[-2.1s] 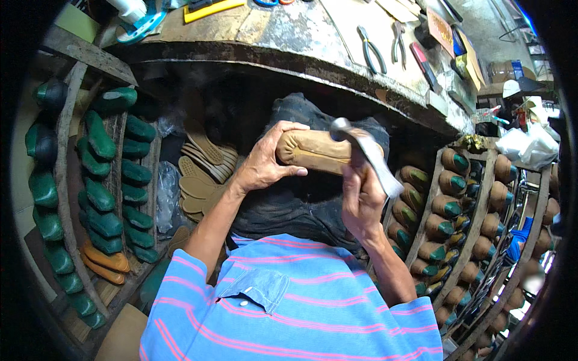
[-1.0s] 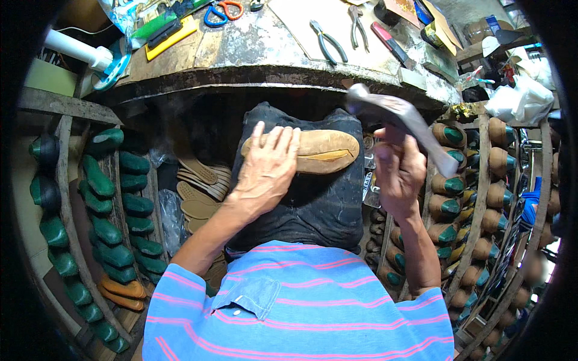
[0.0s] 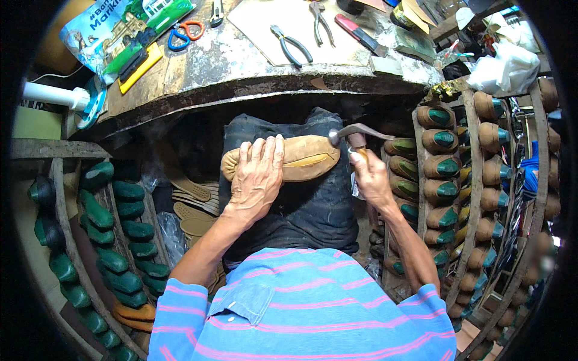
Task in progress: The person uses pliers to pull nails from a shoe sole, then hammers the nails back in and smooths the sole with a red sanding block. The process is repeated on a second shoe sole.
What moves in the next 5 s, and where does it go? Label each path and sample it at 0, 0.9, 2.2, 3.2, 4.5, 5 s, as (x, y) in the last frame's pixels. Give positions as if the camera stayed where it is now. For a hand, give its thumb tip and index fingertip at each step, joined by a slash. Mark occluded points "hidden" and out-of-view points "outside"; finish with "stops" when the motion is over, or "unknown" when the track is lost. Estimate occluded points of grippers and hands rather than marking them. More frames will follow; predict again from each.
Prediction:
tan suede shoe on a green last: (285, 159) (283, 164) (269, 184) (310, 178) (295, 184) (310, 175)
cobbler's hammer with wooden handle: (359, 147) (361, 158) (359, 174) stops
red-handled skiving knife: (360, 35) (360, 35) (354, 23) (386, 76) (381, 89) (420, 92)
left hand: (276, 166)/(278, 136) (282, 131)/(266, 110) (281, 157)/(266, 139) (292, 119)/(310, 123) (286, 127)/(297, 143) (296, 118)/(315, 130)
right hand: (356, 151)/(357, 159) (367, 175)/(367, 157) (363, 33)/(360, 23) (390, 85)/(386, 75) (382, 91)/(379, 76) (421, 82)/(417, 81)

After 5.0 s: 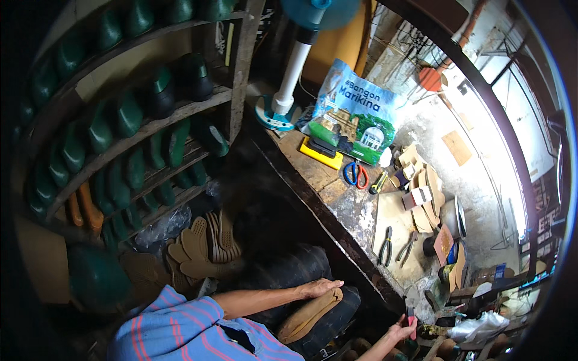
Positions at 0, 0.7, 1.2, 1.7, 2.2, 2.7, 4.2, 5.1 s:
tan suede shoe on a green last: (311, 315) (313, 317) (312, 316) (309, 315) (303, 312) (303, 311) (296, 318) (300, 317)
red-handled skiving knife: (412, 323) (406, 304) (412, 315) (409, 305) (403, 302) (411, 320) (359, 304) (354, 319)
left hand: (343, 281)/(340, 296) (345, 282)/(343, 291) (343, 283)/(342, 293) (341, 282)/(338, 292) (336, 280)/(331, 294) (335, 277)/(329, 294) (329, 285)/(335, 295) (333, 284)/(331, 299)
right hand: (419, 318)/(416, 316) (402, 307)/(407, 301) (421, 316)/(418, 315) (410, 301)/(416, 294) (404, 301)/(412, 294) (418, 315)/(416, 314) (368, 296)/(387, 302) (363, 308)/(384, 304)

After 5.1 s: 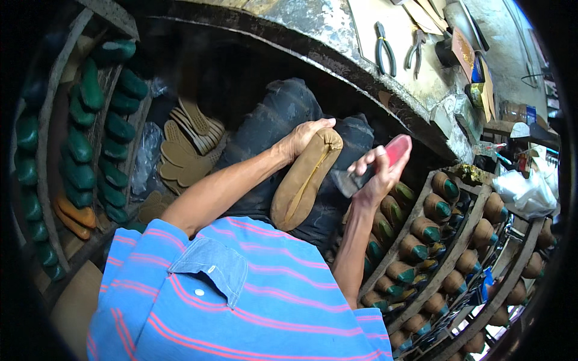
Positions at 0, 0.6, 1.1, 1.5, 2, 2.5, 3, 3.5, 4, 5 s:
red-handled skiving knife: (372, 165) (370, 121) (365, 167) (374, 117) (370, 114) (362, 106) (378, 135) (386, 139) (377, 161) (376, 145)
left hand: (330, 119)/(334, 141) (336, 141)/(339, 132) (335, 120)/(336, 140) (333, 125)/(345, 134) (336, 133)/(345, 136) (339, 150)/(342, 140) (334, 126)/(336, 148) (338, 123)/(342, 142) (334, 123)/(337, 140) (327, 112)/(337, 134)
right hand: (380, 147)/(408, 136) (374, 103)/(408, 101) (366, 150)/(398, 135) (381, 97)/(413, 96) (365, 96)/(401, 86) (357, 90)/(390, 72) (371, 122)/(410, 113) (392, 121)/(422, 121) (382, 144)/(419, 152) (384, 128)/(423, 138)

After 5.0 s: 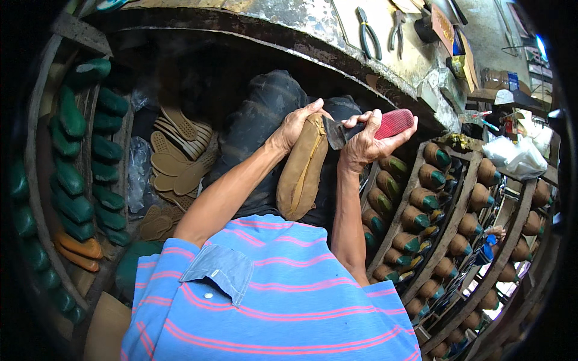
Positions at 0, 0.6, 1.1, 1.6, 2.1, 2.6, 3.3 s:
tan suede shoe on a green last: (303, 167) (308, 165) (305, 168) (304, 154) (289, 143) (335, 139) hidden
red-handled skiving knife: (370, 127) (364, 168) (414, 131) (417, 63) (424, 68) stops
left hand: (318, 100)/(330, 121) (323, 99)/(335, 122) (326, 146)/(326, 120) (290, 136)/(286, 113) (293, 163)/(331, 149) (336, 118)/(343, 107) (309, 138)/(315, 122)
right hand: (377, 111)/(414, 116) (364, 150)/(392, 133) (405, 129)/(414, 117) (412, 67)/(423, 55) (399, 109)/(403, 101) (324, 180)/(326, 135) unknown

